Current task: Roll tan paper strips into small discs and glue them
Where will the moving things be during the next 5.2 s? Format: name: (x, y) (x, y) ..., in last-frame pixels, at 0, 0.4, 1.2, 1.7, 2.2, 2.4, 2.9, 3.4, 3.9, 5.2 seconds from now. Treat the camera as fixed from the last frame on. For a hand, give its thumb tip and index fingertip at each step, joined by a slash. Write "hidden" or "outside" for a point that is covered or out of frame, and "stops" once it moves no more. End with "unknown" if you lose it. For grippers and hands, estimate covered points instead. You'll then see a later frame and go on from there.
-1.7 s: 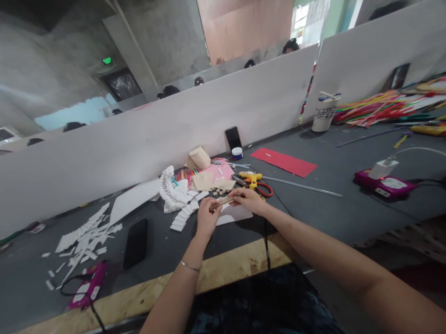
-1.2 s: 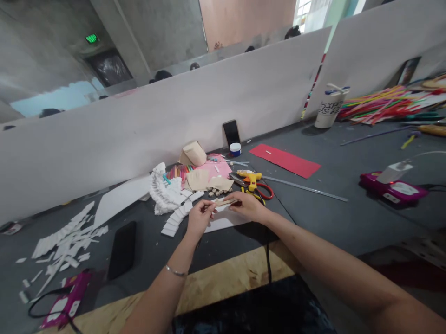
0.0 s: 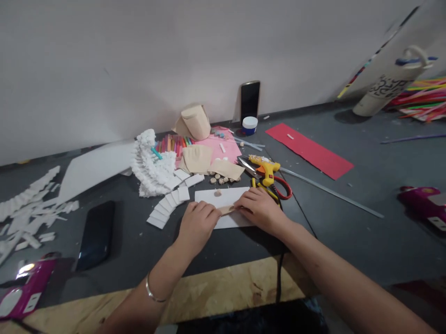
left hand: (219, 215)/(219, 216) (223, 222)/(221, 218) (212, 218)/(209, 222) (212, 217)/(207, 224) (209, 217)/(206, 222) (209, 216)/(206, 218) (209, 222)/(213, 220) (214, 218)/(212, 219) (212, 211)/(207, 215) (207, 214)/(215, 214)
right hand: (237, 206)/(237, 208) (237, 210)/(239, 212) (241, 212)/(242, 213) (241, 214)/(246, 215) (245, 211)/(246, 213) (245, 211)/(245, 210) (245, 211)/(241, 213) (241, 211)/(241, 211) (243, 208)/(245, 208) (242, 209)/(232, 208)

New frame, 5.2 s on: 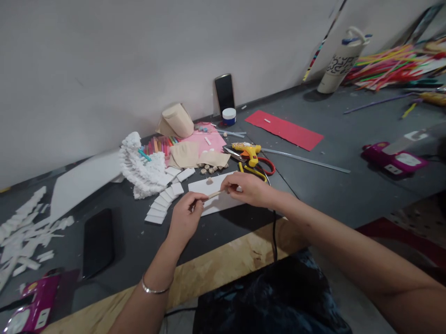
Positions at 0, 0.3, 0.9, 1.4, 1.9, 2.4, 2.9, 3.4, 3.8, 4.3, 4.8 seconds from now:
tan paper strip: (215, 194) (212, 194) (215, 196) (215, 197) (215, 198) (217, 198) (218, 198) (219, 201) stops
left hand: (200, 201)/(208, 200) (206, 199)/(204, 200) (207, 199)/(209, 202) (213, 203)/(210, 196) (208, 199)/(205, 201) (208, 199)/(206, 201) (213, 203)/(212, 200) (211, 204)/(212, 207) (218, 209)/(219, 199) (218, 207)/(219, 206) (215, 207)/(215, 207)
right hand: (231, 190)/(222, 191) (228, 191)/(221, 192) (227, 196)/(218, 191) (223, 194)/(224, 197) (224, 196)/(224, 197) (227, 192)/(223, 193) (226, 192)/(221, 191) (225, 197)/(223, 201) (226, 199)/(224, 202) stops

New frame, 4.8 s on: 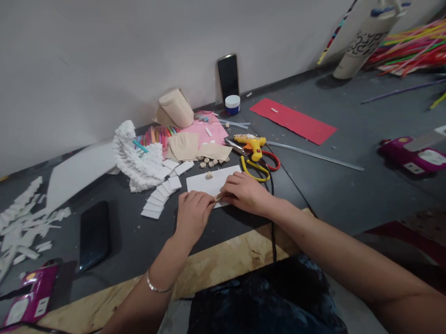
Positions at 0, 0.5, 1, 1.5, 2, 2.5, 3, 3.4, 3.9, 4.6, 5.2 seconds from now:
left hand: (214, 203)/(214, 204) (213, 203)/(212, 205) (206, 203)/(206, 205) (202, 205)/(200, 210) (204, 203)/(202, 205) (205, 207)/(208, 207) (208, 205)/(207, 207) (213, 203)/(208, 203) (213, 198)/(211, 200) (210, 202)/(209, 202) (203, 201)/(201, 205)
right hand: (224, 198)/(224, 195) (226, 199)/(225, 197) (233, 191)/(234, 194) (232, 193)/(238, 192) (234, 193)/(235, 188) (232, 192)/(230, 195) (225, 195)/(230, 194) (225, 192)/(229, 192) (222, 194)/(227, 191) (234, 192)/(238, 192) (238, 192)/(240, 192)

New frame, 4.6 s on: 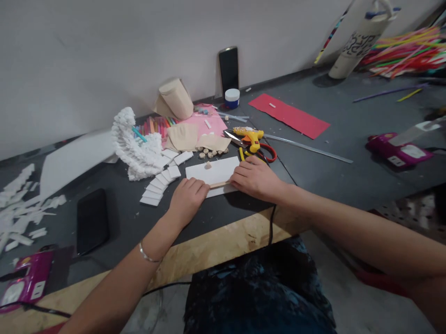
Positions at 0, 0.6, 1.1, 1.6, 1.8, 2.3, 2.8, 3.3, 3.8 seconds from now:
tan paper strip: (219, 185) (217, 186) (215, 188) (215, 173) (211, 174) (215, 177) stops
left hand: (207, 190)/(207, 190) (201, 189)/(199, 193) (202, 190)/(201, 191) (200, 182)/(202, 181) (198, 179)/(206, 177) (201, 181)/(209, 178) (204, 179)/(210, 174) (204, 180)/(208, 172) (209, 180)/(213, 171)
right hand: (231, 180)/(235, 181) (234, 181)/(237, 181) (234, 180)/(236, 180) (236, 169)/(229, 168) (229, 167)/(222, 170) (231, 172)/(224, 175) (219, 176)/(216, 174) (221, 173)/(219, 175) (228, 175)/(221, 177)

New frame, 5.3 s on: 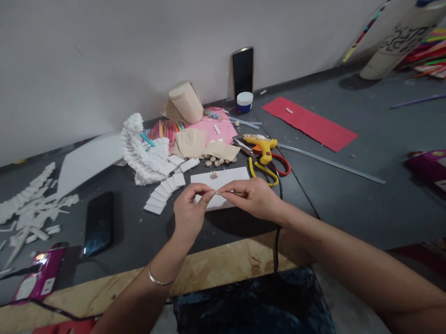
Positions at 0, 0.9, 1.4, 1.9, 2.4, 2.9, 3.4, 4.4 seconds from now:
tan paper strip: (220, 193) (223, 190) (225, 191) (224, 209) (223, 196) (223, 196) (222, 202) (224, 194)
left hand: (214, 190)/(211, 191) (216, 191)/(214, 191) (220, 195)/(217, 194) (220, 214)/(217, 212) (219, 197)/(218, 196) (219, 196)/(218, 196) (220, 203)/(218, 205) (222, 196)/(217, 194)
right hand: (224, 195)/(217, 194) (223, 192)/(219, 191) (222, 193)/(222, 193) (221, 214)/(223, 208) (221, 199)/(227, 197) (221, 199)/(226, 197) (222, 206)/(225, 204) (223, 197)/(224, 196)

